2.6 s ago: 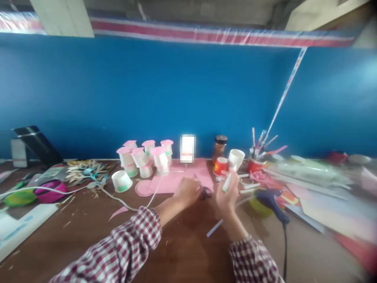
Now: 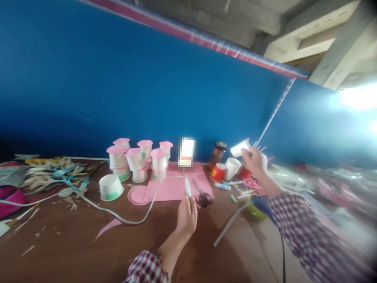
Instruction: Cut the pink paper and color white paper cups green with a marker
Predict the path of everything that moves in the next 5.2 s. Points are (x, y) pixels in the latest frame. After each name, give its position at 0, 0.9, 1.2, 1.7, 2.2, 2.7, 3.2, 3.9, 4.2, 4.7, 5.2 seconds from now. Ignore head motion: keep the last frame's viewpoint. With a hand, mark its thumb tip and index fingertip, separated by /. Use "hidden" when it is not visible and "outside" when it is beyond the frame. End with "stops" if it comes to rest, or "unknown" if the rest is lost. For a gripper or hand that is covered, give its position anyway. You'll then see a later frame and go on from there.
white marker with green end: (188, 189) (174, 192) (181, 192) (189, 194) (197, 197) (205, 193) (200, 194) (197, 197) stops
white paper cup: (240, 149) (188, 191) (190, 195) (191, 198) (192, 200) (185, 196) (184, 194) (179, 196) (181, 195) (182, 193) (184, 193)
left hand: (193, 196)/(195, 200) (187, 197)/(179, 192) (186, 202)/(182, 197) unknown
right hand: (242, 150)/(242, 154) (197, 199)/(199, 196) (186, 206)/(187, 203) (187, 205)/(188, 204) (194, 201)/(195, 206) (205, 196)/(201, 198) (199, 198)/(196, 193) (196, 202)/(194, 204) (195, 202)/(192, 198) stops

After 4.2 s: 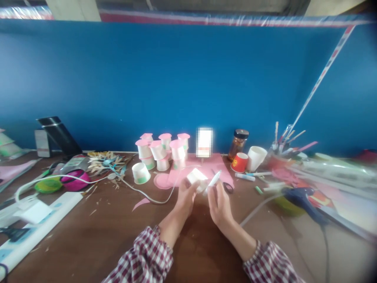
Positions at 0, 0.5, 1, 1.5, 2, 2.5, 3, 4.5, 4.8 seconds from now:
white marker with green end: (213, 182) (211, 184) (213, 183) (213, 182) (212, 182) (211, 183) (216, 178) (233, 182) (232, 183)
left hand: (201, 180)/(199, 177) (199, 180)/(196, 173) (201, 181)/(197, 174) (203, 182)/(199, 174) (203, 181)/(203, 178) (202, 181)/(203, 178) (193, 177)/(196, 179) stops
right hand: (211, 188)/(208, 183) (210, 188)/(207, 187) (210, 187)/(208, 186) (211, 187)/(209, 186) (210, 187)/(207, 182) (209, 188)/(206, 184) (217, 183)/(218, 173) (223, 177)/(225, 180) (223, 177)/(224, 180)

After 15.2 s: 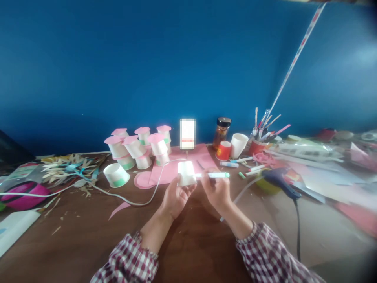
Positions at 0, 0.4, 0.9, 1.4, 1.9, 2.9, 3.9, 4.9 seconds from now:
white marker with green end: (213, 175) (213, 176) (213, 175) (213, 175) (211, 177) (206, 180) (207, 181) (216, 192)
white paper cup: (187, 173) (187, 173) (187, 174) (186, 173) (186, 174) (182, 172) (183, 173) (182, 183)
left hand: (182, 175)/(186, 171) (182, 175)/(186, 172) (181, 175)/(186, 172) (181, 175)/(185, 173) (179, 173)/(183, 174) (174, 172)/(182, 171) (175, 173)/(183, 172) (174, 182)/(179, 180)
right hand: (204, 173)/(202, 177) (204, 173)/(202, 177) (204, 174)/(202, 177) (204, 174)/(202, 177) (203, 176)/(202, 181) (201, 179)/(199, 168) (202, 179)/(199, 168) (206, 189)/(201, 187)

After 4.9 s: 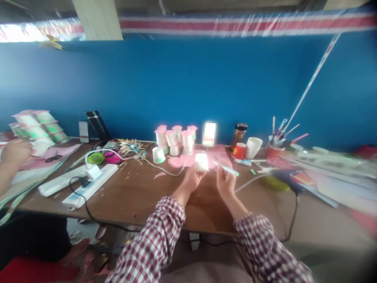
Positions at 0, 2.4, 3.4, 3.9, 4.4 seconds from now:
right hand: (219, 164)/(215, 165) (212, 165)/(211, 166) stops

